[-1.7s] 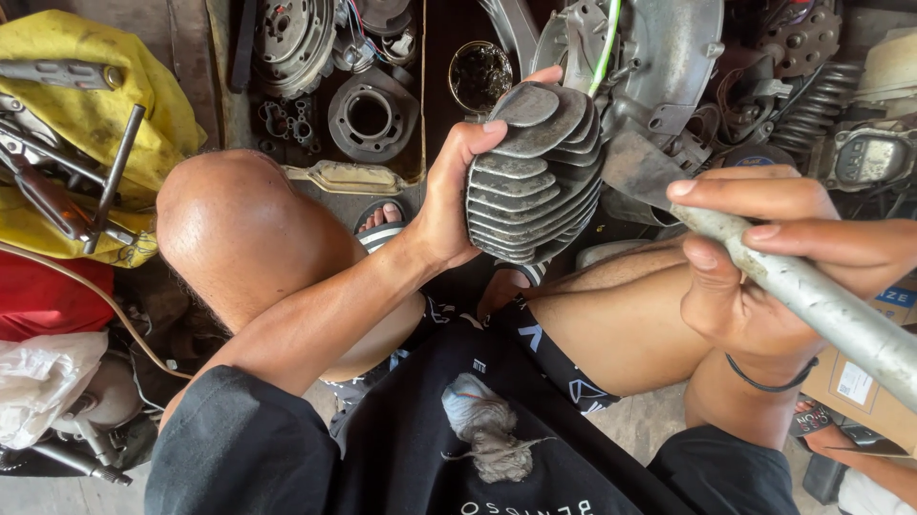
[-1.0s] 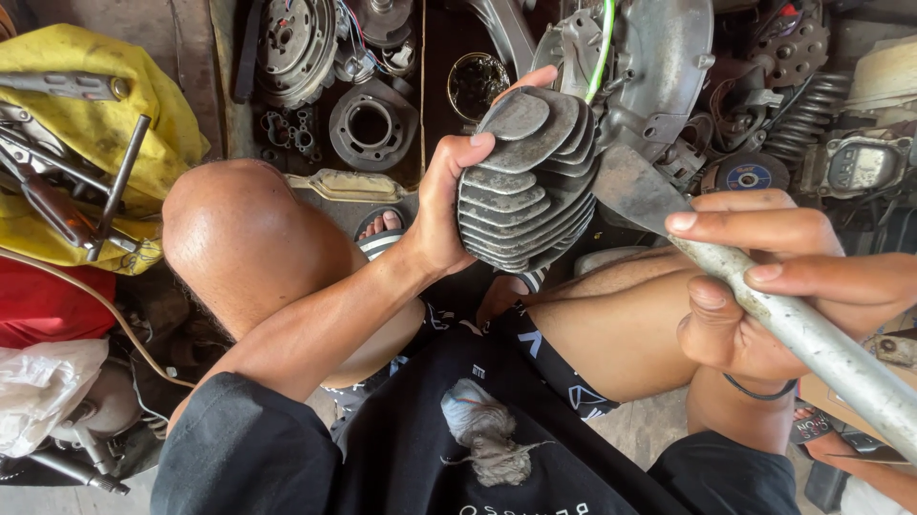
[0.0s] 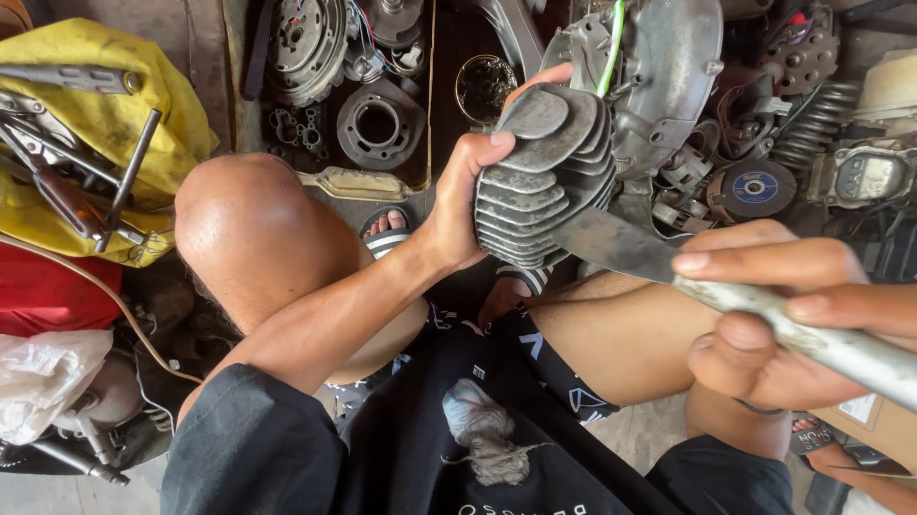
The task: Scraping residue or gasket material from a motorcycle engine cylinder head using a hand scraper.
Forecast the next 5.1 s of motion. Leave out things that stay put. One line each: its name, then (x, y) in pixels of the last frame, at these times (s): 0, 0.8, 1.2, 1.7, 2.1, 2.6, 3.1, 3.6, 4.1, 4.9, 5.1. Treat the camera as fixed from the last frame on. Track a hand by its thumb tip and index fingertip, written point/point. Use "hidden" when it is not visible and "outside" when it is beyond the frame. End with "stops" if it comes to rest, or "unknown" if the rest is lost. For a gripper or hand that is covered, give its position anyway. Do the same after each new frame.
hand scraper with long silver handle: (738, 300) (709, 319) (714, 319) (768, 271) (782, 248) (793, 275) (796, 285) (795, 303) (786, 327) (756, 366) (752, 333)
left hand: (497, 139)/(555, 132) (508, 140)/(556, 76) (511, 133)/(564, 75) (502, 124)/(575, 84) (502, 126)/(582, 84) (512, 139)/(588, 88) (507, 134)/(592, 89) (511, 132)/(599, 93) (513, 134)/(601, 96) (518, 125)/(596, 92) (519, 124)/(596, 91)
right hand: (743, 330)/(864, 311) (698, 340)/(810, 335) (659, 298)/(738, 292) (821, 335)/(868, 292) (780, 275)/(863, 247) (756, 258)/(828, 238) (767, 274)/(846, 264) (753, 285)/(838, 275) (715, 312)/(814, 305) (666, 316)/(754, 313) (689, 301)/(773, 293)

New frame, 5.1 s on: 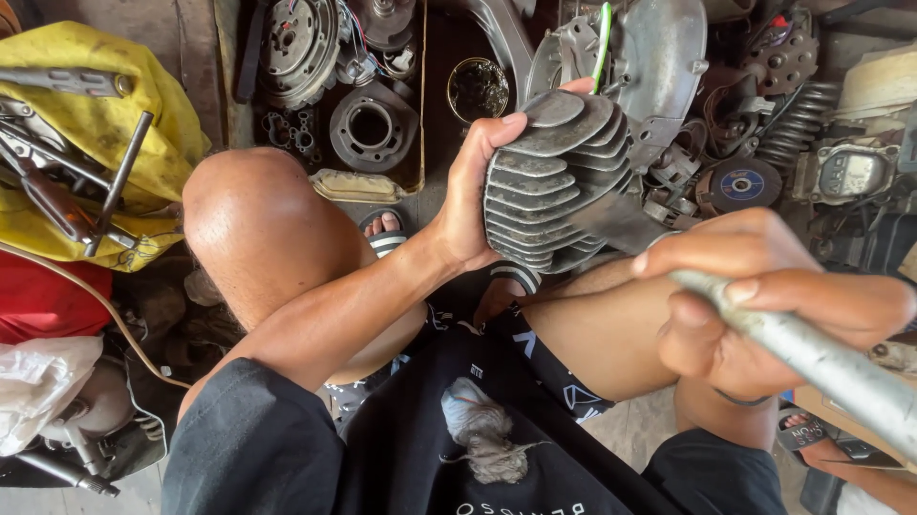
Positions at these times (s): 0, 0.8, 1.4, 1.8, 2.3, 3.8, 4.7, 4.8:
hand scraper with long silver handle: (748, 318) (707, 349) (731, 314) (688, 347) (653, 357) (769, 257) (775, 298) (777, 299)
left hand: (519, 120)/(593, 89) (518, 120)/(585, 81) (514, 119)/(575, 85) (524, 122)/(580, 88) (520, 117)/(573, 78) (513, 114)/(591, 77) stops
right hand: (686, 288)/(767, 278) (621, 310)/(698, 300) (641, 274)/(721, 260) (595, 307)/(668, 292) (573, 318)/(636, 313) (760, 256)/(847, 242) (751, 296)/(727, 282) (771, 299)/(774, 296)

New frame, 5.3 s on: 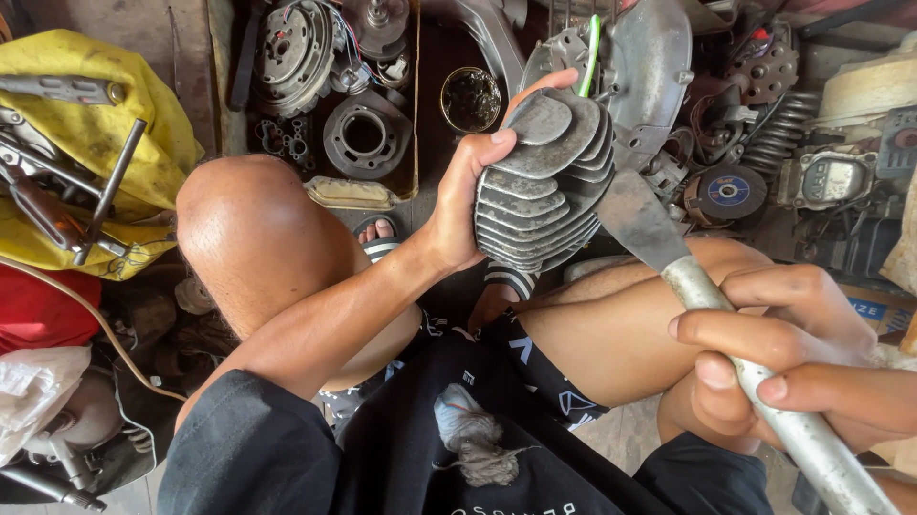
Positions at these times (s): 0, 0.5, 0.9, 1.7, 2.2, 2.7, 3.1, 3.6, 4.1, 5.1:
gray finned metal cylinder head: (545, 177) (540, 178) (541, 175) (508, 148) (497, 153) (503, 156) (501, 157) (497, 147) (496, 147) (510, 154)
hand scraper with long silver handle: (734, 340) (727, 355) (761, 279) (696, 249) (638, 230) (659, 169) (659, 162) (653, 180) (657, 190) (637, 217)
left hand: (506, 141)/(576, 75) (502, 146)/(565, 73) (493, 140)/(554, 123) (475, 131)/(511, 54) (474, 146)/(498, 53) (477, 138)/(508, 57) (478, 142)/(508, 55) (469, 134)/(488, 40) (465, 127)/(492, 47) (482, 143)/(510, 48)
right hand: (716, 363)/(745, 359) (705, 372)/(691, 356) (800, 332)/(871, 321) (713, 259)/(684, 269) (654, 263)/(656, 228) (678, 175)/(654, 143) (654, 162)/(656, 134) (646, 180)/(650, 156) (657, 200)/(654, 167) (631, 219)/(630, 190)

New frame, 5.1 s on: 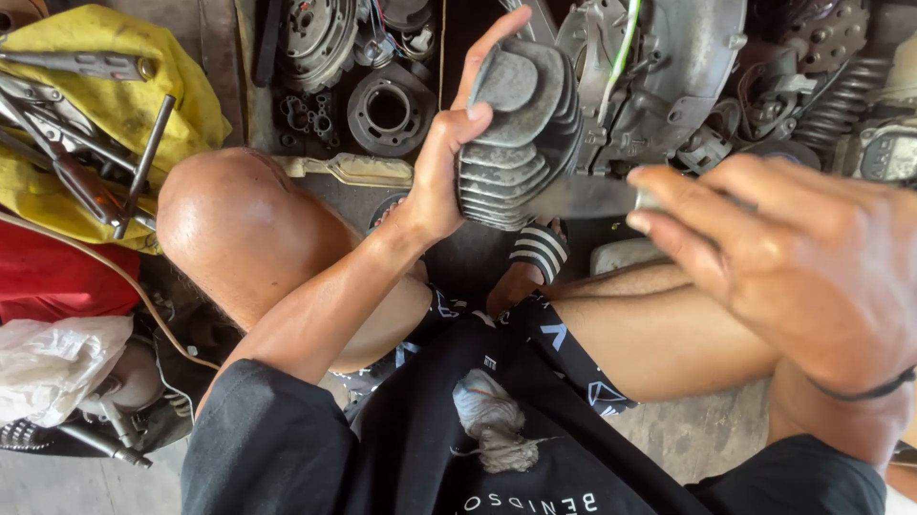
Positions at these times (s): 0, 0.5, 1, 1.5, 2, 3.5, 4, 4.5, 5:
hand scraper with long silver handle: (659, 202) (668, 211) (688, 206) (692, 216) (699, 210) (675, 229) (690, 225) (680, 234) (655, 241)
left hand: (486, 121)/(521, 16) (478, 111)/(517, 25) (483, 114)/(530, 23) (487, 117)/(529, 36) (473, 111)/(527, 83) (472, 114)/(522, 29) (452, 109)/(517, 91) (455, 115)/(524, 100) (474, 113)/(522, 67)
right hand: (653, 204)/(652, 172) (667, 213)/(666, 175) (690, 212)/(688, 173) (695, 219)/(685, 180) (697, 218)/(690, 181) (686, 232)/(680, 188) (691, 230)/(678, 183) (693, 242)/(675, 194) (666, 250)/(654, 201)

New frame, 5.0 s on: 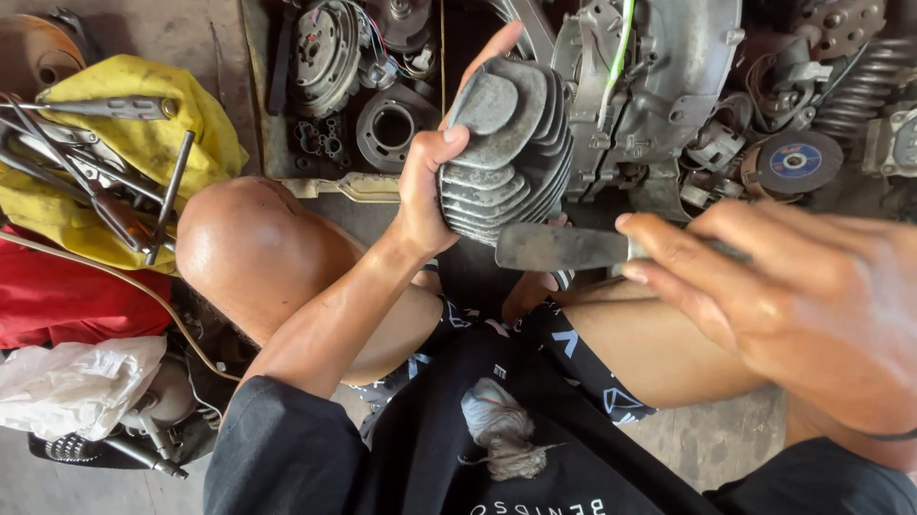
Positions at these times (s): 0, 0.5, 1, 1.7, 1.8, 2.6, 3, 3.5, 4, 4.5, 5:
gray finned metal cylinder head: (507, 150) (504, 139) (500, 145) (498, 141) (495, 133) (496, 130) (494, 128) (502, 133) (468, 109) (461, 103) (450, 83)
hand scraper with long silver handle: (642, 248) (630, 242) (648, 236) (646, 240) (661, 220) (651, 231) (629, 233) (619, 246) (651, 207) (610, 141) (604, 176)
left hand: (455, 135)/(504, 84) (466, 137)/(496, 33) (459, 146)/(498, 22) (456, 140)/(485, 21) (456, 133)/(477, 32) (449, 130)/(471, 34) (458, 132)/(466, 17) (462, 142)/(481, 10) (430, 107)/(406, 12) (426, 99)/(399, 8) (425, 89)/outside
right hand: (654, 255)/(637, 208) (643, 249)/(622, 204) (656, 246)/(640, 196) (659, 253)/(640, 202) (667, 233)/(651, 187) (663, 242)/(644, 196) (635, 245)/(621, 194) (629, 251)/(607, 206) (657, 228)/(645, 177) (615, 154)/(623, 142) (618, 192)/(596, 110)

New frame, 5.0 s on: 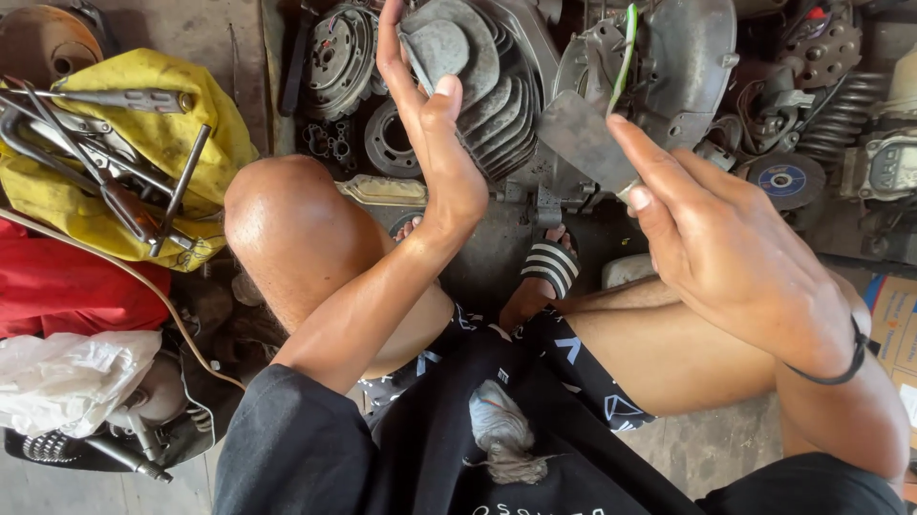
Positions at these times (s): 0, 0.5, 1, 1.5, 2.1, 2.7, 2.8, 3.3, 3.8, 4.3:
gray finned metal cylinder head: (479, 89) (498, 98) (530, 132) (539, 134) (535, 125) (537, 127) (539, 129) (539, 128) (537, 118) (537, 118)
hand scraper with long silver handle: (625, 183) (658, 171) (718, 170) (713, 173) (711, 174) (714, 164) (711, 168) (712, 170) (700, 180) (690, 182)
left hand: (454, 93)/(397, 4) (462, 85)/(445, 6) (496, 112)/(502, 24) (516, 125)/(507, 28) (504, 111)/(492, 27) (507, 113)/(499, 25) (514, 119)/(502, 23) (516, 122)/(501, 25) (509, 114)/(489, 24) (510, 116)/(488, 25)
right hand: (638, 198)/(620, 120) (674, 188)/(643, 152) (633, 198)/(629, 166) (622, 201)/(619, 175) (617, 200)/(619, 174) (620, 182)/(625, 156) (618, 193)/(621, 161) (620, 194)/(626, 159) (602, 200)/(611, 165) (598, 194)/(595, 169)

